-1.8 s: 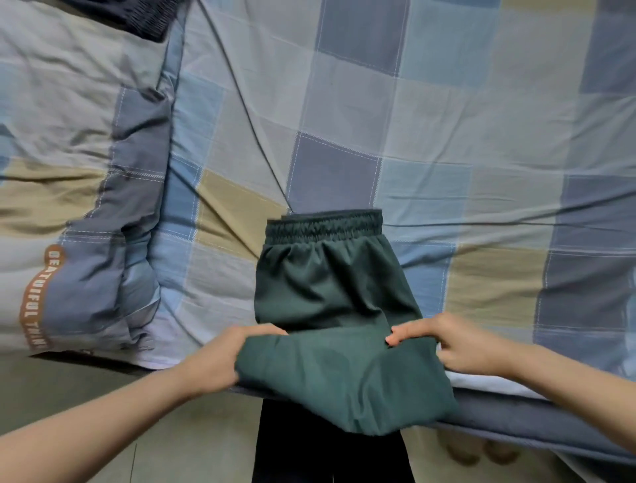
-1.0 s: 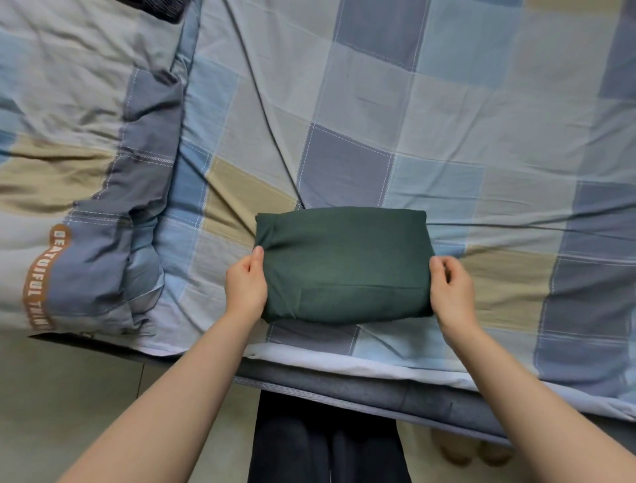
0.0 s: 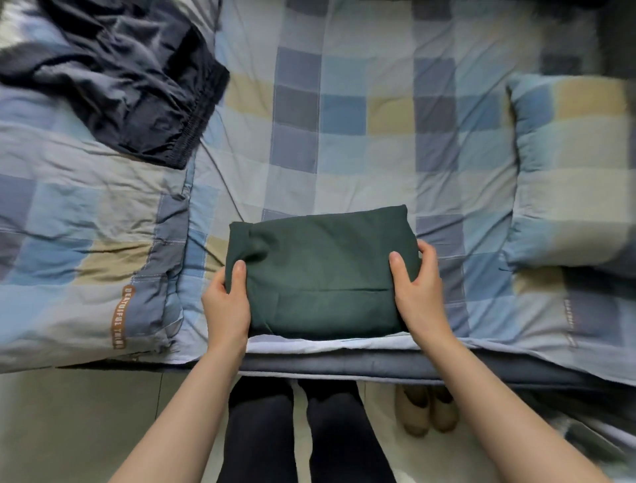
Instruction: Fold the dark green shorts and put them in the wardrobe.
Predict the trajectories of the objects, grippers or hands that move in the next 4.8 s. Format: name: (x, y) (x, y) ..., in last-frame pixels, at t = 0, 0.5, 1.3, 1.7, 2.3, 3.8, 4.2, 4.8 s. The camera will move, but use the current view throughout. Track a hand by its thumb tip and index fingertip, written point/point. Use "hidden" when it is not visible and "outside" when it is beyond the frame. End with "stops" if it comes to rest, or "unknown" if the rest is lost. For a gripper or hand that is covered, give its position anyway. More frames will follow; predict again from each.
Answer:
dark green shorts: (323, 274) (350, 460) hidden hidden hidden hidden hidden hidden
left hand: (238, 261)/(248, 264) (246, 284)/(263, 245) outside outside unknown
right hand: (394, 254)/(406, 242) (460, 440)/(500, 400) outside unknown

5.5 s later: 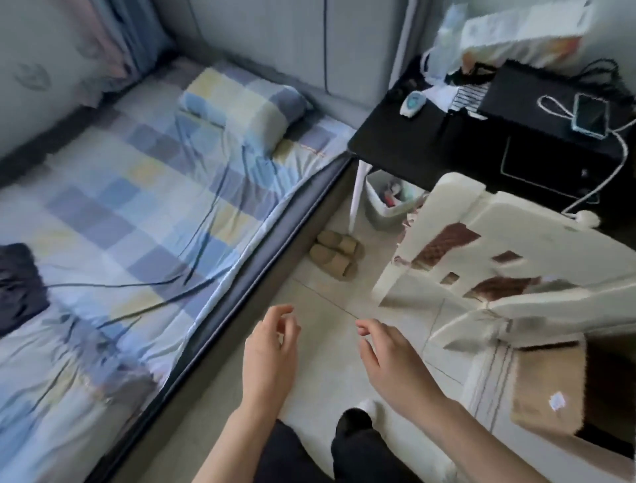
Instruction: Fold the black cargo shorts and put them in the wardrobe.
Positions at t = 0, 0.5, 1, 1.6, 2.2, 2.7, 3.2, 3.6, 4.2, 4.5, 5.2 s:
black cargo shorts: (18, 287) (18, 287) (18, 287) (18, 287) outside outside (62, 317) (47, 344) (36, 297) (58, 261) (109, 209)
left hand: (290, 317)/(296, 310) outside outside (11, 326)/(9, 322) (35, 310)/(31, 295) (21, 308)/(20, 300) outside outside outside outside outside
right hand: (361, 334)/(354, 317) (103, 346)/(104, 338) (3, 279)/(9, 278) (36, 288)/(42, 288) (38, 301)/(44, 296) (53, 298)/(32, 295) (87, 292)/(43, 280) (94, 262)/(77, 271) (7, 210)/(0, 201) (21, 169)/(35, 163) (112, 110)/(113, 115)

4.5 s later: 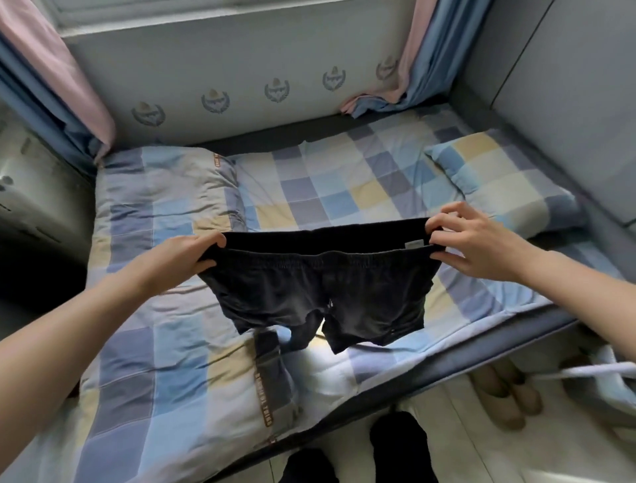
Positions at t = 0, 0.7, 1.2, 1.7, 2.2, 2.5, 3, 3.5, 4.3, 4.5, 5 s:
black cargo shorts: (323, 287) (401, 248) (425, 313) (373, 319) (365, 311) (353, 289) (349, 294) (354, 290) (339, 289) (333, 290) (325, 307)
left hand: (212, 263)/(219, 243) (304, 242)/(305, 240) (335, 287)/(338, 292) (304, 277)/(300, 283) (295, 255)/(294, 261) (301, 243)/(288, 235) (361, 331)/(354, 311) (380, 320)/(376, 317) (388, 306)/(389, 299) (356, 308)/(357, 307) (300, 354)/(301, 355)
right hand: (432, 252)/(439, 247) (492, 200)/(483, 201) (516, 231)/(519, 245) (407, 242)/(412, 247) (392, 225)/(399, 233) (381, 212)/(384, 212) (418, 290)/(428, 291) (436, 297)/(433, 289) (371, 246)/(373, 245) (358, 236)/(361, 237) (294, 244)/(297, 244)

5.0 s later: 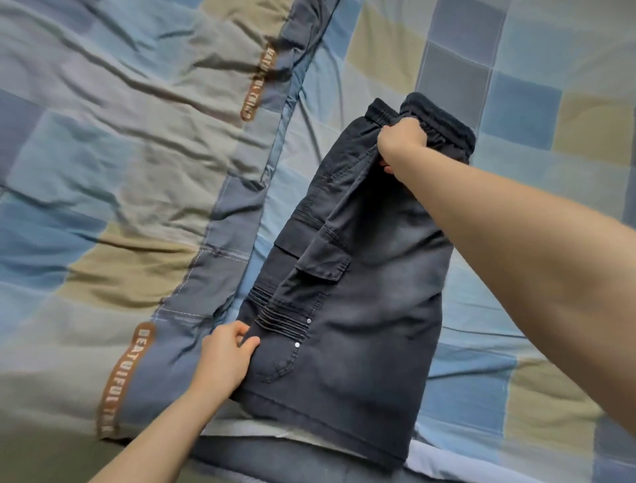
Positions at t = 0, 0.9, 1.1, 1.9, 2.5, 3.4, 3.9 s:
black cargo shorts: (358, 284) (355, 268) (369, 270) (368, 291) (368, 287) (369, 296) (373, 295)
left hand: (257, 337)/(254, 343) (261, 328)/(251, 324) (283, 347)/(284, 332) (253, 409)/(244, 363) (382, 376)/(389, 336) (422, 245)/(424, 194) (420, 282)/(432, 247)
right hand: (388, 126)/(392, 132) (413, 274)/(415, 271) (465, 261)/(459, 278) (459, 465)/(461, 469) (462, 352)/(461, 353) (451, 333)/(462, 346) (460, 334)/(450, 347)

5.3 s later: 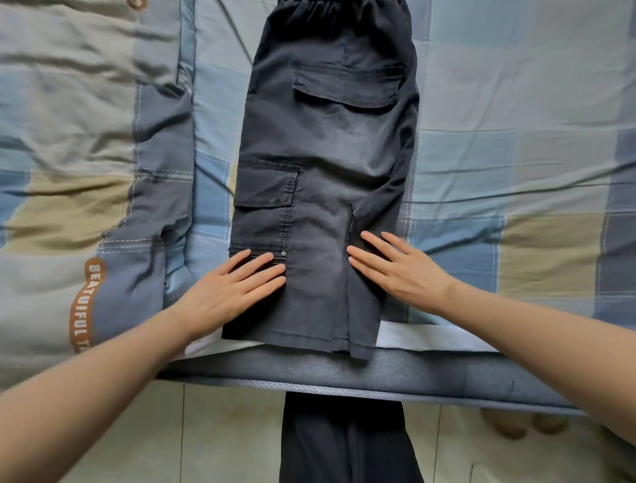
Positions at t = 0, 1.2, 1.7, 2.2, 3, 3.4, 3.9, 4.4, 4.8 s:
black cargo shorts: (323, 179) (335, 198) (340, 219) (341, 217) (346, 205) (341, 199) (342, 197) (357, 249) hidden
left hand: (239, 277)/(274, 272) (269, 271)/(266, 293) (233, 308)/(283, 288) (264, 277)/(298, 267) (282, 213)/(273, 214) (261, 221)/(258, 227) (308, 212)/(273, 176) (302, 234)/(272, 201) (402, 410)/(311, 257)
right hand: (383, 269)/(360, 255) (411, 269)/(414, 291) (441, 294)/(395, 283) (426, 256)/(389, 252) (419, 183)/(425, 183) (428, 176)/(438, 174) (389, 197)/(398, 158) (407, 226)/(420, 183) unknown

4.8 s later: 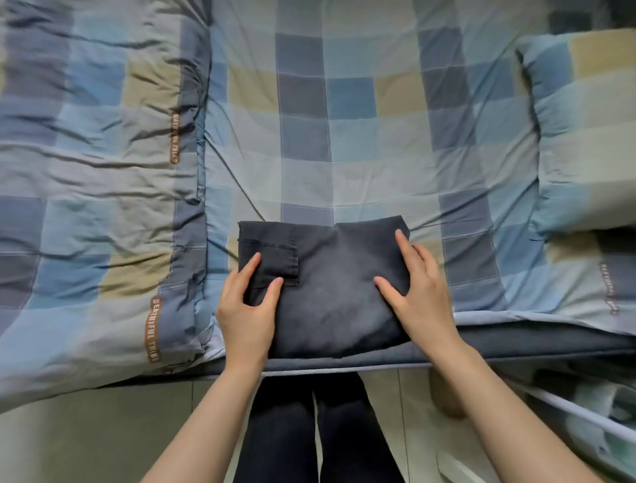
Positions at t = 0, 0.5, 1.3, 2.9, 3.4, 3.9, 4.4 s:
black cargo shorts: (326, 289) (371, 377) hidden hidden hidden hidden hidden
left hand: (279, 279)/(259, 253) (296, 313)/(278, 244) outside unknown
right hand: (377, 278)/(401, 228) (476, 402)/(506, 360) outside unknown

